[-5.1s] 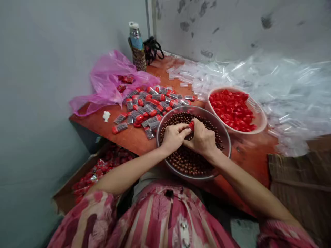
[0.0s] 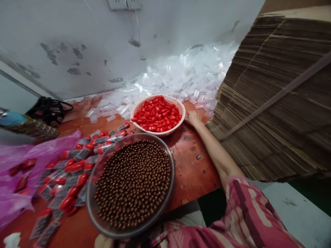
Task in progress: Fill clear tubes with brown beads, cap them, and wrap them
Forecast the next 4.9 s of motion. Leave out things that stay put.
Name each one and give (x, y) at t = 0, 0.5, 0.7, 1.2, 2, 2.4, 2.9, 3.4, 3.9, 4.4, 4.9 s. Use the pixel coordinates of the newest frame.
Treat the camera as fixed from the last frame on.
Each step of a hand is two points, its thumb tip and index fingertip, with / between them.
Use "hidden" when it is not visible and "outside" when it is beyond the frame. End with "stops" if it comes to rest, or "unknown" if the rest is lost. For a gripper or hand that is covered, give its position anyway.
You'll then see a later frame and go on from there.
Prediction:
clear plastic tube: hidden hidden hidden (129, 175) (117, 179) (119, 180) (121, 177) (116, 177) (120, 178) (121, 181) (117, 187)
red plastic cap: hidden hidden hidden hidden hidden hidden hidden hidden (122, 167) (113, 174) (111, 184)
left hand: (126, 217)/(122, 230) (119, 232)/(125, 233) outside/(103, 243) (89, 190)/(93, 173) (116, 189)/(124, 170) (117, 191)/(129, 169) (119, 183)/(126, 170) (112, 182)/(122, 168) (117, 187)/(125, 172) (119, 188)/(125, 176) (117, 190)/(124, 180)
right hand: (182, 117)/(188, 114) (193, 130)/(192, 128) (192, 131)/(192, 125) (137, 177)/(132, 178) (119, 187)/(115, 170) (126, 180)/(117, 173) (156, 124)/(153, 118) (166, 112)/(166, 113) (123, 171)/(124, 160) (119, 185)/(116, 171) (119, 191)/(112, 188)

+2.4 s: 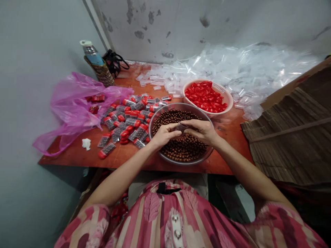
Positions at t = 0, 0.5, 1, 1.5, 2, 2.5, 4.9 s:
red plastic cap: hidden hidden hidden (189, 119) (183, 121) (179, 127) hidden
left hand: (184, 133)/(186, 125) (181, 130)/(183, 125) (179, 126)/(179, 122) (182, 131)/(184, 125) (180, 133)/(183, 128) (178, 134)/(184, 130) (168, 128)/(169, 121)
right hand: (186, 130)/(180, 123) (212, 101)/(209, 96) (215, 97)/(215, 98) (193, 121)/(191, 115) (188, 129)/(186, 120) (184, 134)/(180, 130) (211, 101)/(214, 100)

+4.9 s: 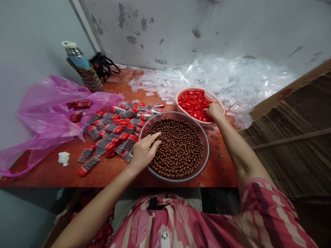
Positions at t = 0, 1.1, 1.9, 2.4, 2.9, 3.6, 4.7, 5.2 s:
clear plastic tube: hidden hidden (160, 141) (171, 139) (174, 141) (177, 146) (165, 133) (168, 139)
left hand: (159, 141)/(160, 133) (158, 143)/(161, 140) (148, 137)/(149, 129) (169, 144)/(172, 133) (172, 144)/(174, 136) (173, 147)/(176, 142) (155, 125)/(167, 129) (172, 143)/(173, 136)

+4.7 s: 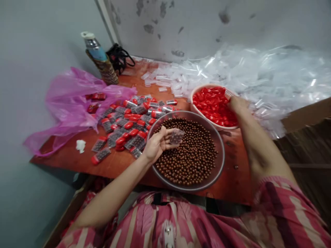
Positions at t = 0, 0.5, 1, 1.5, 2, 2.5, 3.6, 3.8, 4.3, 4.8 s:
clear plastic tube: (176, 136) (178, 143) (179, 146) (181, 147) (176, 140) (172, 138) hidden hidden hidden hidden
red plastic cap: hidden (182, 136) (182, 141) (182, 142) (179, 133) (174, 132) hidden hidden hidden hidden
clear plastic tube: hidden hidden hidden hidden hidden hidden hidden (173, 93) (175, 110) (177, 141)
left hand: (166, 127)/(178, 131) (182, 148)/(184, 140) (181, 150)/(185, 143) (182, 151)/(186, 145) (177, 142)/(180, 136) (176, 141)/(176, 135) (140, 129)/(141, 120) (143, 131)/(145, 122) (158, 135)/(162, 128) (168, 142)/(170, 129)
right hand: (220, 91)/(220, 101) (190, 144)/(186, 137) (188, 151)/(183, 145) (186, 149)/(175, 137) (176, 150)/(181, 128) (171, 149)/(176, 126) (175, 91)/(175, 94) (172, 89)/(173, 92) (184, 142)/(184, 144) (177, 148)/(177, 140)

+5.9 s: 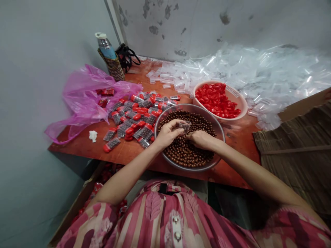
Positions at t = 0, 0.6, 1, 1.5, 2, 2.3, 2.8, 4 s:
red plastic cap: hidden hidden hidden hidden (233, 102) (196, 125) (190, 134) (185, 126)
left hand: (185, 130)/(186, 124) (184, 134)/(188, 127) (186, 132)/(188, 128) (185, 130)/(186, 127) (185, 128)/(188, 125) (184, 127)/(187, 124) (182, 130)/(185, 127) (186, 133)/(191, 129)
right hand: (192, 140)/(188, 142) (194, 123)/(189, 116) (215, 125)/(211, 121) (224, 102)/(226, 101) (232, 103)/(232, 103) (199, 128)/(199, 123) (190, 133)/(191, 131) (191, 133)/(188, 122)

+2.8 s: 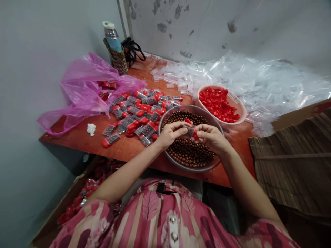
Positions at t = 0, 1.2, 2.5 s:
red plastic cap: (195, 134) (192, 126) hidden
left hand: (190, 130)/(191, 127) (192, 133)/(196, 130) (192, 136)/(192, 140)
right hand: (197, 133)/(196, 131) (198, 133)/(195, 122) (197, 134)/(184, 126)

